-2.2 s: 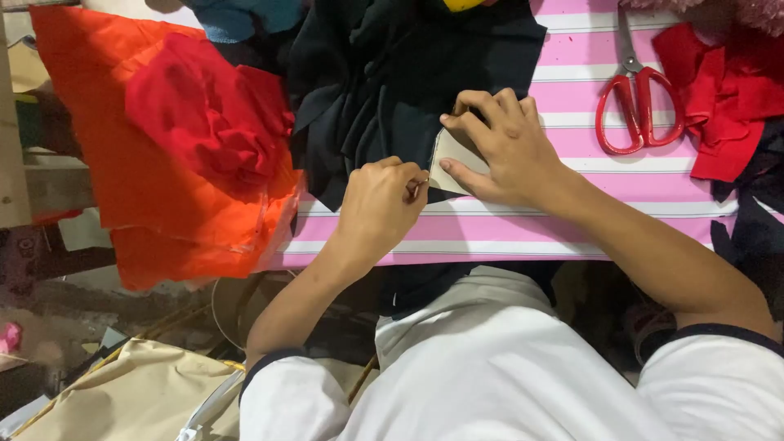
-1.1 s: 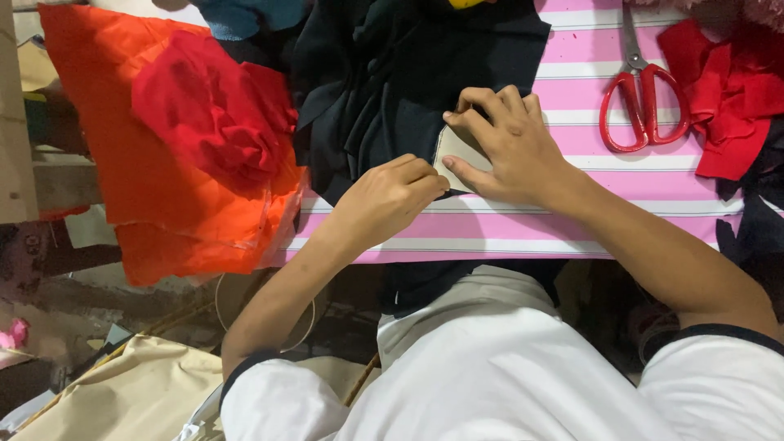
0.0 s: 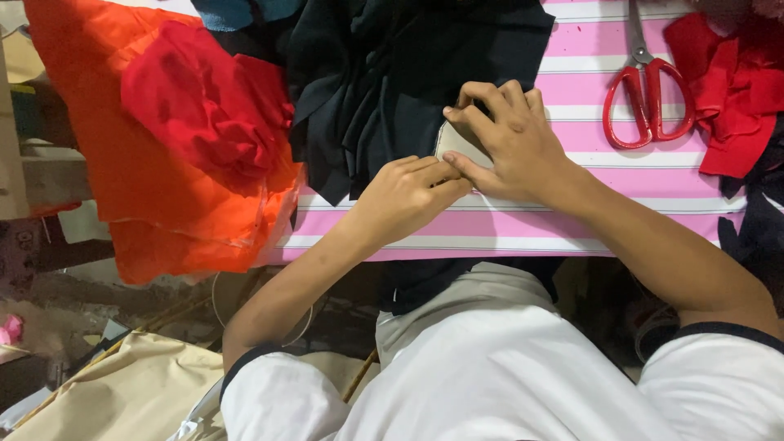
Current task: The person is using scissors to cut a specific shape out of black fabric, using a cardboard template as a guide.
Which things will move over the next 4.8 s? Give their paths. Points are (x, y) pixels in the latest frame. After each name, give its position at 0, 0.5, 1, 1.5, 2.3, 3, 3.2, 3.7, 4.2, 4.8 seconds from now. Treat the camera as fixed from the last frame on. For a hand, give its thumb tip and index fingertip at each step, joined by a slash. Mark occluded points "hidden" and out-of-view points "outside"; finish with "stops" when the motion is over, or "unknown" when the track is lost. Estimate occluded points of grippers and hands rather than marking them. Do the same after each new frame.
yellow-green tailor's chalk: hidden hidden (433, 184) (417, 174) (424, 162) (433, 150) (433, 151) hidden hidden (432, 156)
left hand: (455, 179)/(459, 186) (448, 185)/(454, 187) (426, 182)/(422, 186) (413, 175)/(414, 170) (421, 164)/(414, 169) (430, 153)/(415, 171) (427, 156)/(414, 172) (423, 180)/(410, 196) (420, 188)/(405, 204) (427, 160)/(410, 178)

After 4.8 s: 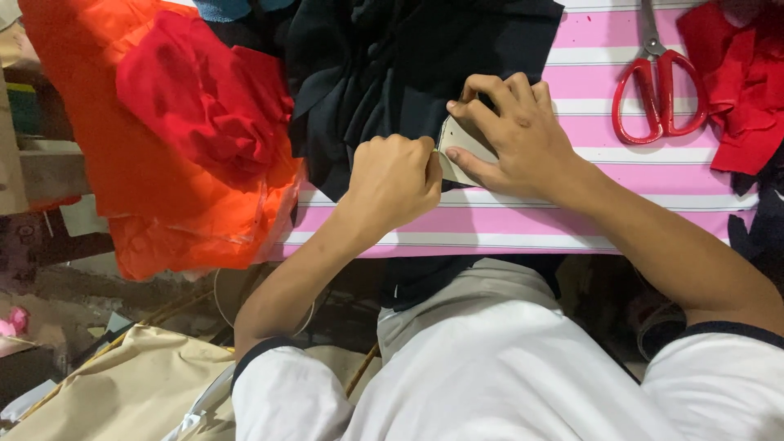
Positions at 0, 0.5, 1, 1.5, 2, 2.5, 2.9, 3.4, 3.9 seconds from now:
yellow-green tailor's chalk: (435, 151) (432, 157) (429, 164) (426, 172) hidden hidden hidden hidden (424, 184)
left hand: (430, 154)/(412, 174) (427, 177)/(410, 193) (429, 187)/(412, 201) (426, 171)/(422, 169) (451, 174)/(439, 184) (445, 181)/(441, 196) (436, 178)/(437, 187) (402, 178)/(407, 194) (422, 182)/(420, 179)

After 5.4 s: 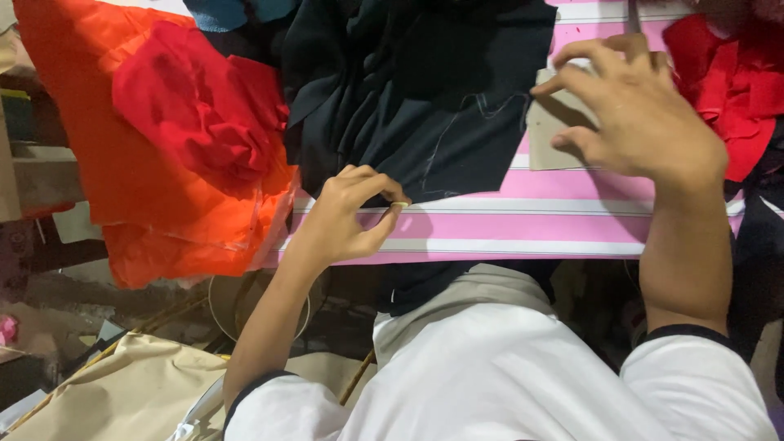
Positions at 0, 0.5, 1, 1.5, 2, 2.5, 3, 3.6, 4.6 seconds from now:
black fabric: (410, 86) (410, 86) (410, 86) (410, 86) (389, 84) (386, 75) (395, 79) (370, 75) (390, 66)
cardboard template: (561, 125) (635, 105) stops
yellow-green tailor's chalk: (402, 205) (471, 152) (591, 39) (600, 44) stops
red-handled scissors: (635, 25) (635, 25) (635, 25) (635, 25) (641, 87) (614, 76) (547, 96) (524, 94) (555, 82)
left hand: (394, 211)/(403, 205) (471, 159)/(462, 155) (475, 94)/(490, 75) (454, 84)/(478, 36) (449, 72)/(471, 28) (448, 59)/(463, 29) (436, 41)/(453, 39) (424, 41)/(445, 27) (440, 68)/(459, 27)
right hand: (551, 145)/(542, 91) (492, 175)/(500, 115) (589, 33)/(590, 31) (654, 87)/(699, 70) (614, 99)/(676, 94) (627, 101)/(614, 62) (504, 115)/(527, 84) (479, 114)/(503, 96) (497, 125)/(523, 72)

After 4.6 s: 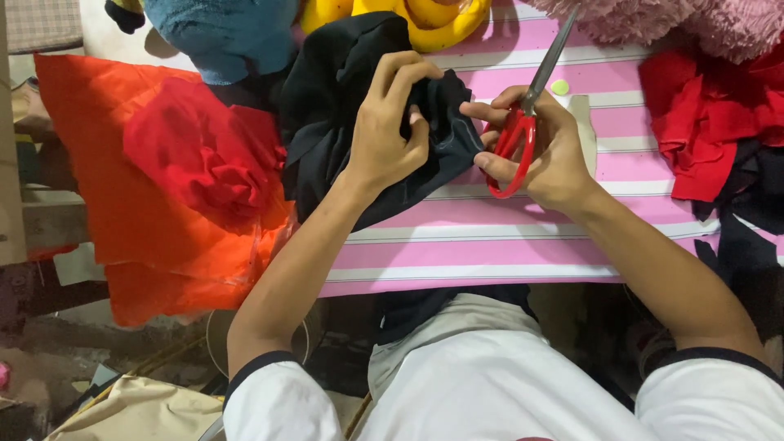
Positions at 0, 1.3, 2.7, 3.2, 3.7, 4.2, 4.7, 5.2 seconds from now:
black fabric: (370, 115) (370, 120) (366, 122) (365, 126) (353, 120) (366, 122) stops
red-handled scissors: (523, 120) (522, 131) (543, 134) (543, 134) (543, 134) (543, 134) (543, 134) (521, 136)
left hand: (423, 110)/(436, 75) (448, 119)/(452, 118) (446, 118)/(470, 123) (448, 118)/(472, 120) (434, 102)/(456, 90) (434, 96)/(450, 86) (452, 120)/(457, 95) (430, 119)/(453, 125)

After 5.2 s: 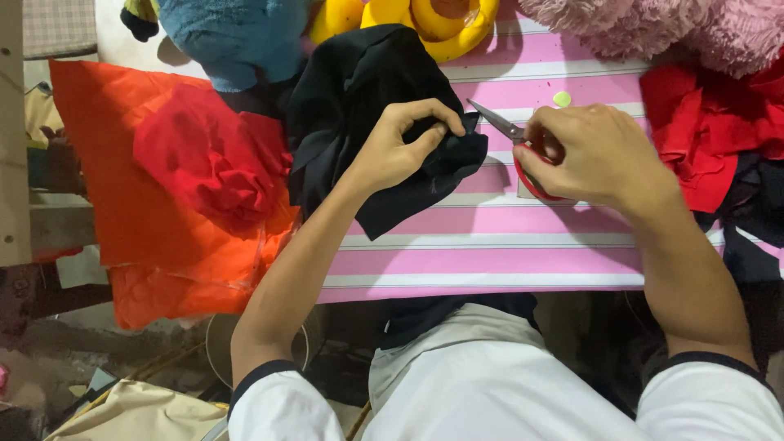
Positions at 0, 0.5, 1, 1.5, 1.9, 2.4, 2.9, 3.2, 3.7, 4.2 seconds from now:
red-handled scissors: (529, 145) (540, 135) (507, 143) (508, 148) (506, 152) (500, 161) (498, 161) (514, 153) (510, 162) (511, 163)
left hand: (439, 129)/(461, 134) (454, 132)/(463, 113) (464, 136)/(474, 109) (458, 132)/(472, 110) (446, 134)/(448, 129) (450, 126)/(462, 116) (455, 154)/(470, 126) (437, 141)/(456, 104) (432, 135)/(456, 101) (441, 136)/(465, 106)
right hand: (523, 150)/(532, 147) (542, 152)/(538, 100) (484, 169)/(490, 118) (487, 161)/(495, 123) (485, 168)/(494, 128) (480, 175)/(490, 136) (480, 183)/(485, 141) (505, 195)/(504, 137) (506, 203)/(491, 141) (504, 205)/(496, 159)

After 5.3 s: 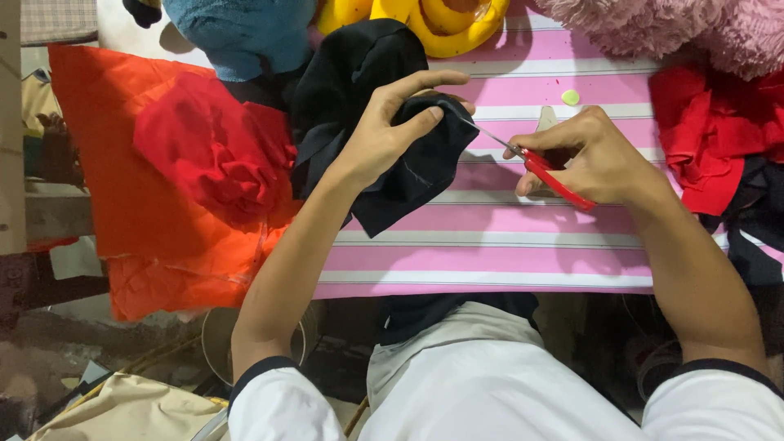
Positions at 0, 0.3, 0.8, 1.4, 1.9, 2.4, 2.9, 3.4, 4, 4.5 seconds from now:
left hand: (446, 110)/(467, 77) (436, 104)/(453, 86) (428, 100)/(439, 95) (442, 107)/(458, 100) (447, 117)/(462, 99) (449, 116)/(465, 94) (449, 113)/(466, 92) (448, 113)/(465, 90) (447, 113)/(462, 80) (453, 122)/(466, 85)
right hand: (516, 196)/(504, 154) (516, 193)/(506, 153) (517, 188)/(508, 152) (516, 186)/(508, 152) (519, 184)/(506, 144) (518, 188)/(503, 150) (520, 184)/(506, 151) (519, 177)/(506, 153) (515, 186)/(506, 151) (515, 193)/(506, 140)

